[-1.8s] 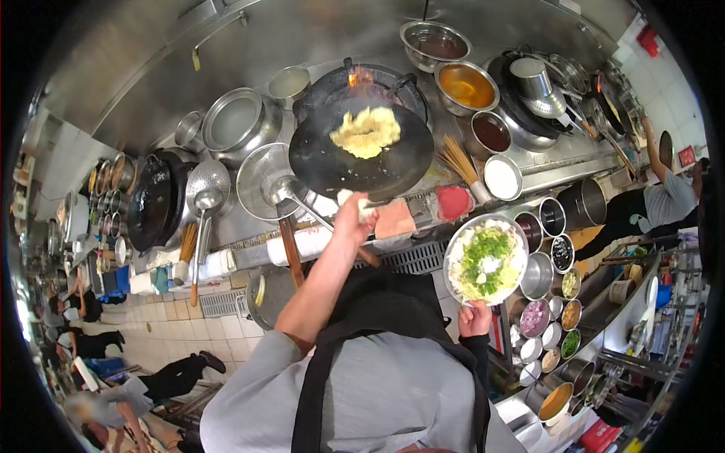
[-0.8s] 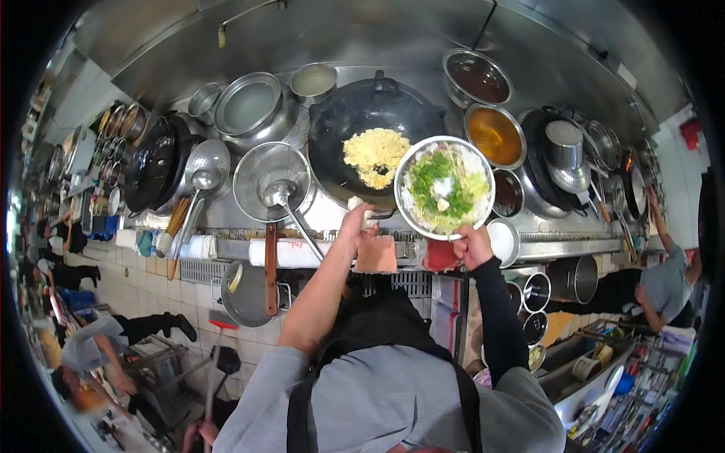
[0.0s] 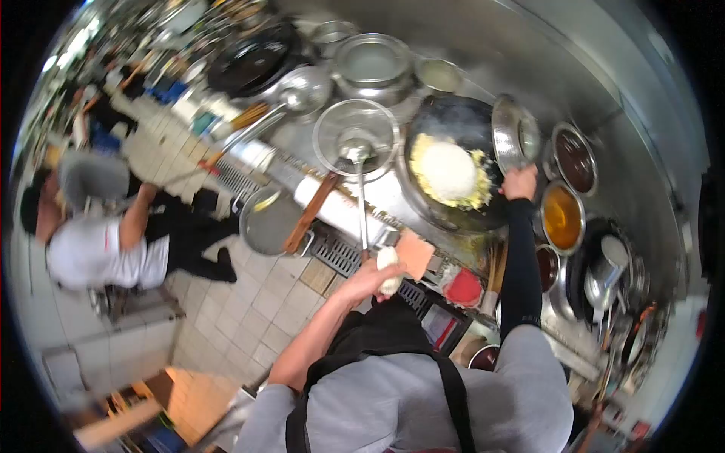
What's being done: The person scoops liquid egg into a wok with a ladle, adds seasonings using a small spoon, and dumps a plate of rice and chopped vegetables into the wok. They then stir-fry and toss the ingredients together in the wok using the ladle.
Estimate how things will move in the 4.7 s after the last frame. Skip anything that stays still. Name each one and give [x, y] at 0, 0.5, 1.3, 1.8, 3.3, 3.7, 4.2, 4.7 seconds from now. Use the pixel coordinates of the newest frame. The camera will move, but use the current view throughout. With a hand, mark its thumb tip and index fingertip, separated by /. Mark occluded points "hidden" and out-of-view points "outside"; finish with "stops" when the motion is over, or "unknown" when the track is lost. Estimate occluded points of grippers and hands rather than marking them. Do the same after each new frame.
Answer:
shallow steel bowl: [514, 135] [260, 387] hidden hidden hidden hidden hidden hidden
steel ladle with wooden grip: [360, 187] [360, 187] [358, 183] [357, 181] [505, 179] [487, 184] [480, 200] [468, 218]
small white cloth: [387, 270] [275, 403] [271, 386] [309, 329] [346, 210] stops
peach folded cloth: [412, 254] [412, 254] [412, 254] [412, 254] [415, 255] [416, 249] [441, 224] [443, 226]
left hand: [404, 264]/[402, 272] [301, 413]/[283, 377] [292, 393]/[281, 369] [330, 336]/[321, 314] [401, 261]/[408, 249] [409, 248]/[413, 243] [437, 234]/[452, 221] [460, 237]/[447, 233]
right hand: [512, 169]/[526, 166] [285, 378]/[288, 375] [319, 333]/[323, 330] [353, 240]/[357, 245] [468, 282]/[481, 264] [467, 266]/[481, 251] [473, 264]/[484, 249] [463, 279]/[475, 264]

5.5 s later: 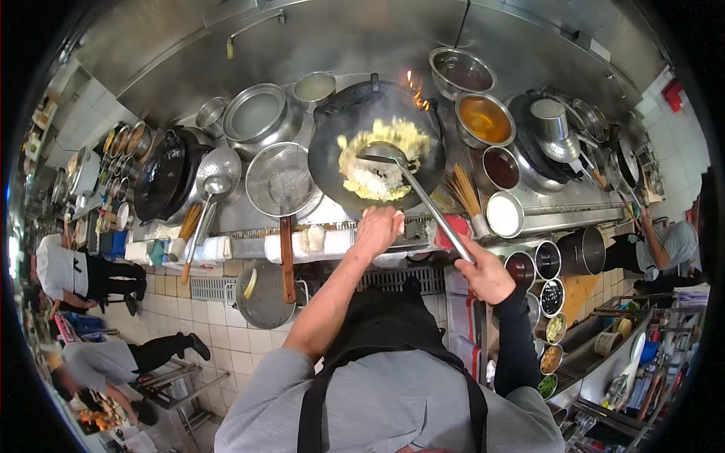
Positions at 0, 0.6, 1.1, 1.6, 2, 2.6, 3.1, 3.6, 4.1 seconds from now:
black wok: [376, 147] [379, 134] [379, 138] [379, 176] [380, 159] [382, 132] [382, 133] [381, 150] [381, 150]
steel ladle with wooden grip: [415, 186] [408, 179] [404, 171] [418, 179] [413, 170] [417, 155] [400, 153] [415, 174] [412, 181]
peach folded cloth: [387, 219] [385, 195] [387, 198] [393, 255] [391, 244] [389, 198] [388, 196] [397, 223] [395, 227]
left hand: [402, 215]/[392, 220] [395, 192]/[390, 200] [399, 192]/[392, 200] [407, 246]/[396, 251] [402, 239]/[393, 242] [402, 190]/[393, 196] [403, 190]/[393, 196] [409, 220]/[399, 226] [404, 222]/[394, 227]
right hand: [459, 263]/[455, 235] [434, 234]/[441, 210] [437, 225]/[437, 206] [453, 248]/[456, 221] [449, 236]/[451, 212] [446, 222]/[448, 204] [423, 200]/[426, 184] [450, 230]/[450, 215] [458, 234]/[460, 210]

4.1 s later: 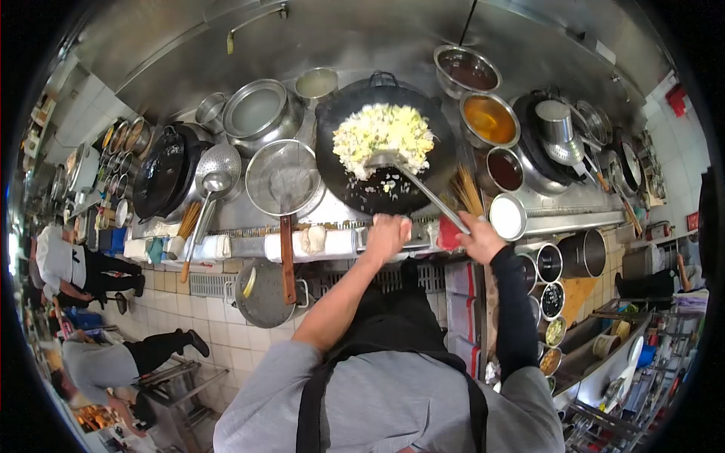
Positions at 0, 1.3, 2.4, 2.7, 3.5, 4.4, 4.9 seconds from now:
black wok: [384, 149] [387, 133] [382, 131] [380, 135] [387, 167] [386, 167] [388, 141]
steel ladle with wooden grip: [417, 183] [404, 83] [437, 124] [422, 103] [418, 134] [435, 134] [441, 111]
peach folded cloth: [398, 228] [400, 192] hidden hidden hidden hidden [400, 214]
left hand: [407, 224]/[397, 229] [414, 191]/[402, 191] [414, 190]/[409, 199] [414, 195]/[407, 200] [412, 215]/[400, 223] [412, 224]/[396, 232] [415, 210]/[401, 217]
right hand: [463, 238]/[464, 214] [383, 19]/[395, 27] [441, 70]/[453, 84] [437, 41]/[443, 56] [434, 45]/[447, 61] [459, 53]/[468, 70] [458, 49]/[470, 65]

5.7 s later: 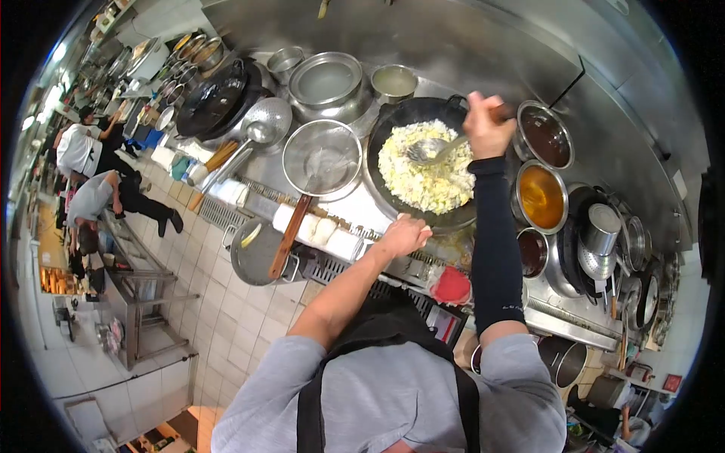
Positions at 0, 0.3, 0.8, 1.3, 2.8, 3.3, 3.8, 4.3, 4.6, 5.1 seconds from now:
black wok: [426, 161] [422, 161] [419, 167] [409, 174] [413, 192] [432, 165] [431, 157] [423, 166] stops
steel ladle with wooden grip: [449, 147] [420, 165] [471, 198] [434, 195] [458, 204] [489, 171] [462, 153] [443, 160] [439, 170] [451, 167]
left hand: [430, 233]/[419, 233] [428, 237]/[423, 235] [427, 235]/[420, 232] [427, 239]/[421, 236] [417, 257]/[401, 257] [428, 242]/[414, 242] [428, 234]/[420, 229] [412, 246]/[408, 233] [389, 376]/[390, 338] [428, 306]/[434, 291]
right hand: [471, 90]/[479, 107] [459, 117]/[463, 126] [512, 147]/[516, 163] [491, 131]/[492, 140] [530, 137]/[529, 161] [546, 106]/[548, 129] [486, 99]/[488, 114] [466, 107]/[471, 128] [464, 115]/[466, 135] [464, 118]/[467, 136]

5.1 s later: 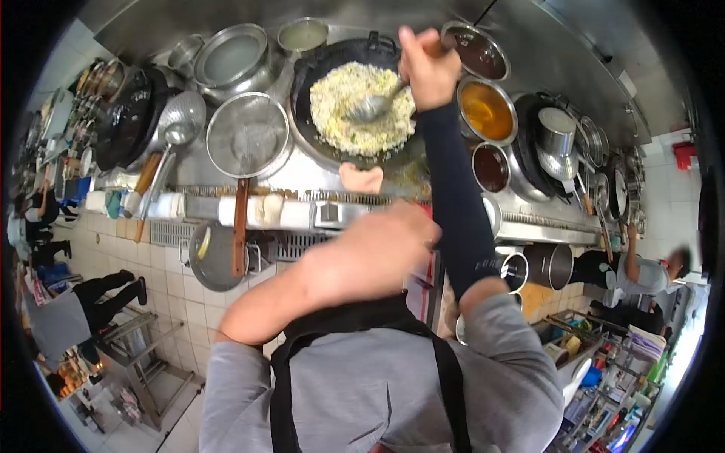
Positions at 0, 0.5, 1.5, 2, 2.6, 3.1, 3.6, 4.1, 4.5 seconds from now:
black wok: [359, 106] [372, 97] [353, 160] [344, 170] [364, 104] [366, 93] [367, 94] [361, 98] [358, 99]
steel ladle with wooden grip: [390, 95] [439, 104] [399, 101] [396, 138] [432, 100] [394, 78] [409, 57] [383, 77] [377, 95]
peach folded cloth: [361, 178] [366, 175] [351, 248] [349, 248] [362, 181] [369, 173] stops
left hand: [413, 252]/[414, 234] [381, 175]/[369, 177] [369, 236]/[356, 239] [369, 241]/[354, 244] [377, 181]/[364, 185] [381, 172]/[370, 178] stops
right hand: [392, 40]/[400, 58] [456, 64]/[462, 83] [484, 11]/[489, 38] [477, 52]/[479, 80] [485, 8]/[494, 31] [408, 17]/[420, 33] outside/[421, 15] [396, 9]/[402, 26] [398, 34]/[405, 56]

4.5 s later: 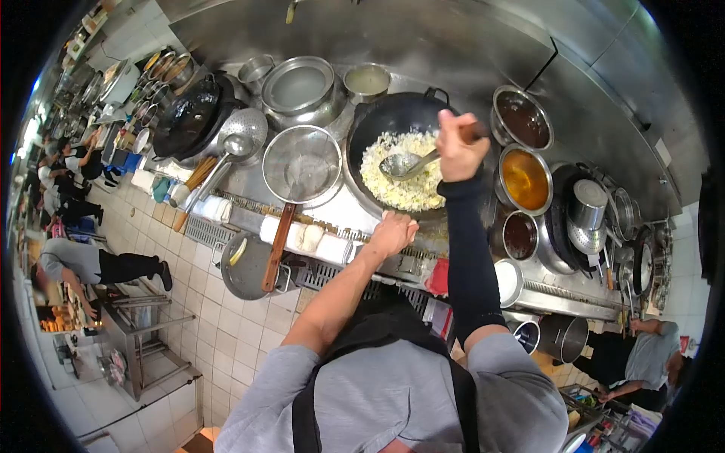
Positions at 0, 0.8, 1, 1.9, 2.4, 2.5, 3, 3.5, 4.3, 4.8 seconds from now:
black wok: [408, 156] [411, 156] [412, 157] [403, 179] [396, 201] [397, 191] [398, 177] [411, 158] stops
steel ladle with wooden grip: [423, 160] [446, 166] [459, 161] [428, 197] [429, 196] [418, 212] [427, 190] [453, 156] [444, 144] [448, 129]
peach folded cloth: [402, 225] [402, 225] [402, 226] [403, 238] [385, 265] [391, 240] [392, 245] [401, 228] stops
left hand: [416, 225]/[407, 226] [414, 226]/[405, 227] [414, 227]/[404, 227] [417, 234]/[403, 235] [401, 265]/[387, 268] [404, 242]/[392, 246] [405, 245]/[393, 247] [415, 228]/[403, 228] stops
right hand: [448, 106]/[452, 127] [480, 129]/[483, 149] [479, 139]/[483, 157] [448, 132]/[456, 151] [491, 123]/[497, 145] [452, 143]/[459, 164] [466, 135]/[471, 155] [501, 103]/[504, 120] [448, 75]/[456, 91] [463, 80]/[468, 97]

